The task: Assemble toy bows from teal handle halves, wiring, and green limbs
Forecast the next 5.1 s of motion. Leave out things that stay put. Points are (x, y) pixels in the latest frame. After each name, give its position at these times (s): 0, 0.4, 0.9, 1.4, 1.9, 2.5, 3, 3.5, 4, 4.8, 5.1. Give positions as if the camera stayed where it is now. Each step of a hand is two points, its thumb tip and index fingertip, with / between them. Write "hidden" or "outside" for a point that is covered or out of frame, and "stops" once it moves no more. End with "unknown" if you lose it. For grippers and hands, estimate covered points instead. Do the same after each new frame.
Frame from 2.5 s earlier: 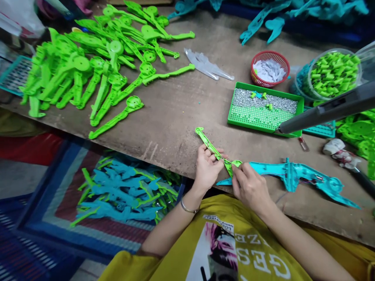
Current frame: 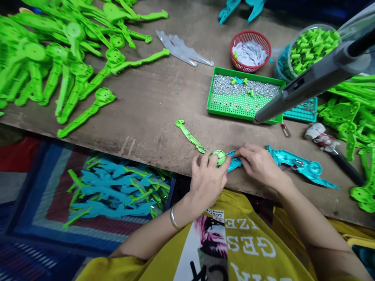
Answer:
green limb half, hollow side: (200, 148) (201, 148) (201, 147) (203, 146) (172, 117) (164, 124) (164, 124) (164, 124) (189, 133) (190, 135) (189, 136)
teal bow handle half: (274, 157) (274, 157) (276, 158) (273, 156) (273, 149) (267, 149) (266, 152) stops
translucent plastic blade: (175, 52) (175, 52) (175, 52) (175, 52) (175, 52) (171, 48) (169, 137) (189, 144) (194, 142) (195, 143) (193, 145)
left hand: (223, 170)/(231, 157) (221, 172)/(232, 158) (220, 171)/(232, 158) (220, 170)/(231, 157) (204, 143)/(209, 125) (187, 57)/(191, 61) (136, 116)/(131, 103) (186, 140)/(178, 129) (194, 136)/(178, 120) (193, 138)/(182, 120) (188, 136)/(181, 122)
right hand: (241, 156)/(235, 159) (240, 157)/(237, 161) (259, 156)/(250, 156) (255, 156)/(249, 157) (253, 149)/(246, 149) (258, 155)/(252, 150) (214, 168)/(214, 144) (221, 155)/(216, 141) (215, 149)/(209, 141) (208, 155)/(206, 142) (207, 155)/(204, 143)

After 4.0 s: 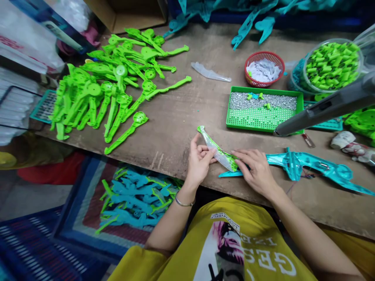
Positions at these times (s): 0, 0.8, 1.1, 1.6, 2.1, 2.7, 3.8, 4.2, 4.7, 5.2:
green limb cover with round hub: hidden hidden hidden hidden hidden hidden (209, 140) (211, 141) (220, 150) (219, 151)
green limb half with hooked tip: (166, 89) (166, 89) (166, 89) (167, 89) (170, 104) (166, 104) stops
green limb half with round hub: (164, 54) (164, 54) (164, 54) (164, 54) (164, 54) (163, 63) (179, 87) stops
left hand: (218, 149)/(200, 134) (215, 150)/(204, 134) (211, 149)/(203, 136) (169, 99)/(174, 90) (178, 98)/(177, 94) (153, 80)/(156, 75) (194, 125)/(197, 120) (203, 128)/(200, 121) (203, 129)/(200, 123) (200, 127)/(200, 129)
right hand: (237, 161)/(231, 153) (230, 167)/(228, 154) (229, 167)/(226, 155) (228, 167)/(226, 154) (231, 165)/(227, 154) (240, 159)/(237, 151) (217, 153)/(214, 147) (219, 152)/(215, 147) (210, 144)/(210, 135) (208, 147)/(207, 143)

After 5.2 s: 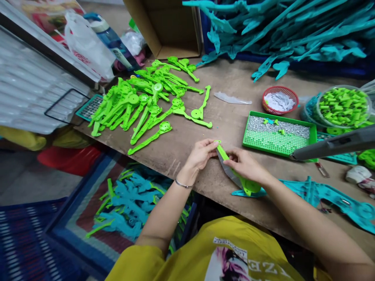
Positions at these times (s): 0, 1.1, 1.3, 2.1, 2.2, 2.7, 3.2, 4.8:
translucent plastic blade: (229, 171) (229, 164) (229, 164) (235, 166) (237, 166) (241, 169) (234, 158) (234, 157)
green limb cover with round hub: (234, 166) (240, 166) (240, 166) (243, 167) (243, 165) (244, 162) stops
gray electric screwdriver: (339, 144) (339, 144) (339, 144) (339, 144) (339, 144) (345, 142) (343, 129) (315, 177)
left hand: (221, 143)/(219, 144) (251, 172)/(245, 170) (251, 171)/(244, 169) (251, 166)/(240, 161) (249, 162)/(238, 156) (246, 156)/(235, 153) (265, 198)/(259, 167) (265, 192)/(262, 172)
right hand: (224, 162)/(223, 158) (256, 187)/(255, 185) (256, 186)/(255, 183) (259, 182)/(254, 180) (258, 182)/(254, 179) (303, 158)/(344, 147) (290, 127)/(296, 116) (271, 174)/(277, 167)

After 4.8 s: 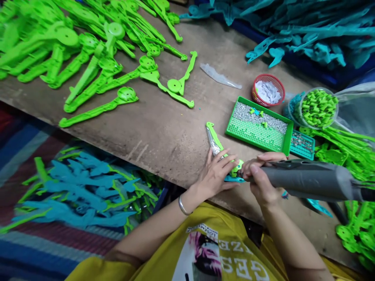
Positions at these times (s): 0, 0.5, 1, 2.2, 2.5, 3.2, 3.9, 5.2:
gray electric screwdriver: (305, 180) (278, 190) (337, 148) (290, 139) (293, 133) (298, 123) (287, 124) (240, 100)
left hand: (239, 183)/(240, 163) (233, 176)/(239, 163) (240, 182)/(240, 162) (247, 184)/(248, 175) (246, 184)/(249, 178) (246, 182)/(247, 174) (246, 182)/(248, 174) (246, 184)/(247, 177)
right hand: (251, 168)/(259, 161) (232, 174)/(241, 175) (284, 136)/(297, 129) (241, 132)/(250, 125) unknown

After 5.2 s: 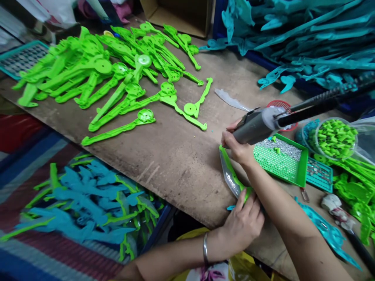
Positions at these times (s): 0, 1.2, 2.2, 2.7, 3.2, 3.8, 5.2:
teal bow handle half: (299, 206) (299, 206) (299, 206) (299, 206) (253, 180) (240, 174) (231, 180)
translucent plastic blade: (229, 178) (230, 190) (209, 176) (260, 203) stops
green limb cover with round hub: (234, 175) (239, 189) (218, 178) (275, 207) stops
gray electric screwdriver: (255, 127) (345, 169) (310, 159) stops
thin red and blue wiring: hidden (273, 240) (247, 228) outside (314, 235) (336, 278) (336, 278)
left hand: (260, 217)/(260, 209) (226, 206)/(238, 201) (209, 190)/(218, 186) (262, 245)/(305, 250) (273, 210)/(280, 210) (244, 198)/(251, 196) (266, 219)/(267, 221)
right hand: (222, 132)/(227, 130) (321, 191)/(347, 175) (244, 248)/(246, 246) (275, 255)/(270, 239) (327, 235)/(318, 226) outside (299, 210)/(300, 213)

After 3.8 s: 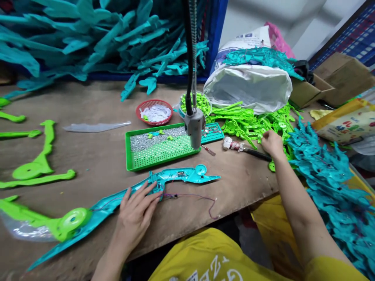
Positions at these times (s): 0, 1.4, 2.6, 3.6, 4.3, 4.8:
teal bow handle half: (155, 183) (148, 196) (125, 210) stops
green limb half, hollow side: hidden (213, 170) (212, 172) (200, 197) (196, 201) (197, 199)
thin red and blue wiring: (198, 197) (198, 197) (190, 175) (169, 187) stops
left hand: (156, 202)/(162, 194) (184, 198)/(189, 198) (218, 205)/(215, 191) (205, 214)/(202, 202) (204, 213)/(202, 203) (204, 212)/(204, 197)
right hand: (260, 140)/(259, 137) (208, 168)/(214, 168) (208, 175)/(214, 171) (200, 193)/(201, 190) (201, 192)/(198, 191) (201, 189)/(200, 190)

